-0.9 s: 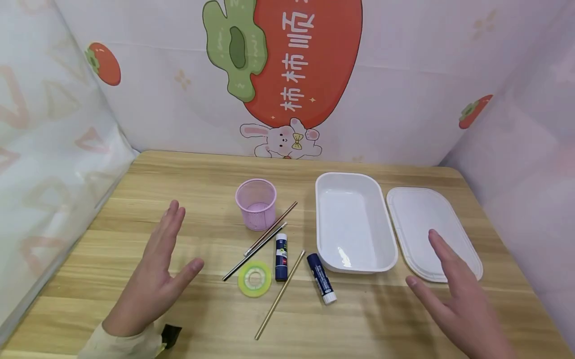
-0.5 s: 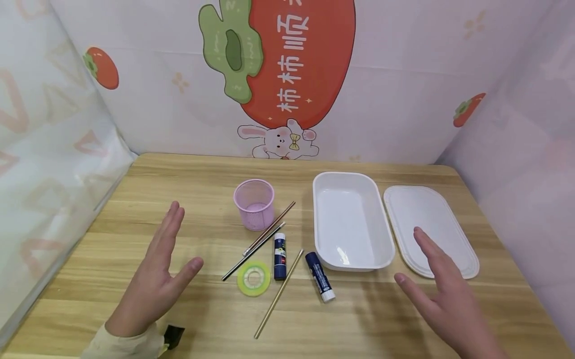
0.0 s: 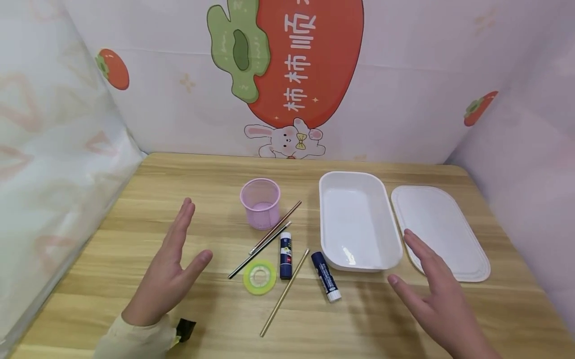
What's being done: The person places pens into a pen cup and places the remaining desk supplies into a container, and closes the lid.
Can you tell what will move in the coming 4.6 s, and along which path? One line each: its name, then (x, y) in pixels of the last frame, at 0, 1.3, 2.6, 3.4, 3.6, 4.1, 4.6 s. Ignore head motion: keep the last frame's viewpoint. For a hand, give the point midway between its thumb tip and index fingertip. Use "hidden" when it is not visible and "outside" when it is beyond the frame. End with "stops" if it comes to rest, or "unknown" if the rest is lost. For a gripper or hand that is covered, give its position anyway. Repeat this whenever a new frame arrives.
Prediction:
left hand: (199, 231) (217, 210) (227, 188) (242, 183) (243, 181) (256, 191) (256, 192)
right hand: (400, 259) (357, 255) (317, 275) (292, 284) (290, 286) (289, 291) (286, 294)

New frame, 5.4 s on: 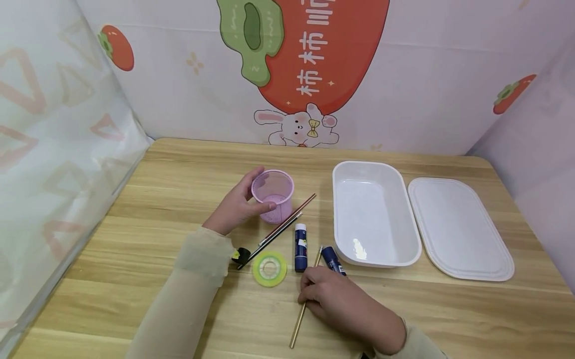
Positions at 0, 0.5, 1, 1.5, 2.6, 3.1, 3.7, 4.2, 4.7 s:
gold pencil: (305, 297) (305, 298) (305, 302) (299, 305) (294, 287) (304, 270) (303, 240) (299, 217) (299, 195)
right hand: (301, 306) (298, 309) (298, 311) (293, 312) (294, 290) (303, 276) (303, 248) (297, 223) (296, 202)

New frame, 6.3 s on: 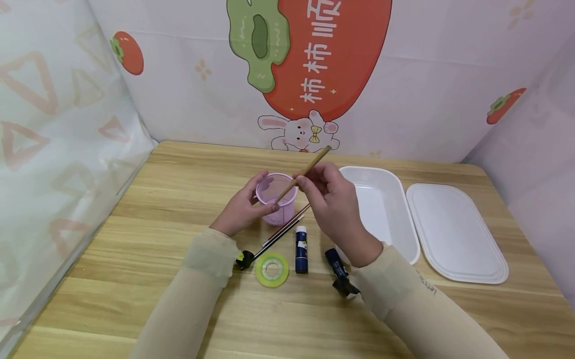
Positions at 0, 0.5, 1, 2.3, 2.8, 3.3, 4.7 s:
gold pencil: (303, 175) (294, 177) (287, 192) (289, 193) (291, 193) (286, 180) (286, 180)
right hand: (299, 176) (290, 183) (284, 199) (287, 198) (295, 201) (281, 224) (266, 242)

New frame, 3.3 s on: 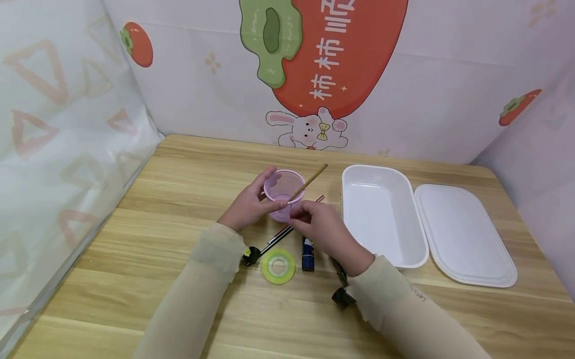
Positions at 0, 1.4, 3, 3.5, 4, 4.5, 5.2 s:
red pencil: (293, 222) (293, 222) (301, 214) (300, 214) (300, 211) (298, 211) (300, 205)
right hand: (289, 221) (273, 239) (270, 242) (270, 243) (269, 235) (274, 222) (291, 205)

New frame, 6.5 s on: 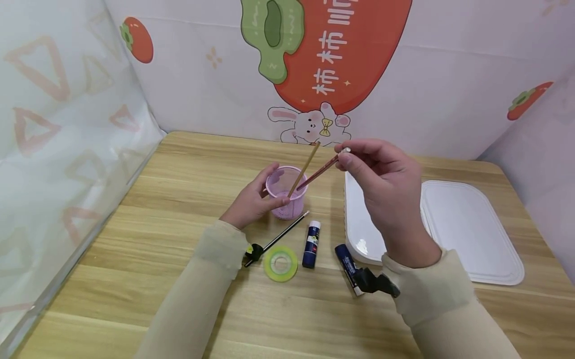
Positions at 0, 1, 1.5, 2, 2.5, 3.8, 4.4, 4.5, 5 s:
red pencil: (321, 172) (302, 183) stops
right hand: (344, 152) (322, 167) (322, 180) (306, 200) (293, 212) (270, 235) stops

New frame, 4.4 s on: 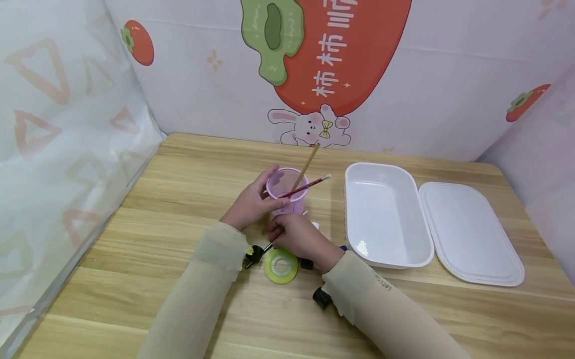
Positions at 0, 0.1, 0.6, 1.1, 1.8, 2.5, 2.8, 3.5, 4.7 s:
black pencil: (273, 243) (273, 243) (277, 237) (280, 235) (286, 232) (283, 227) (294, 220) (310, 208) (325, 192)

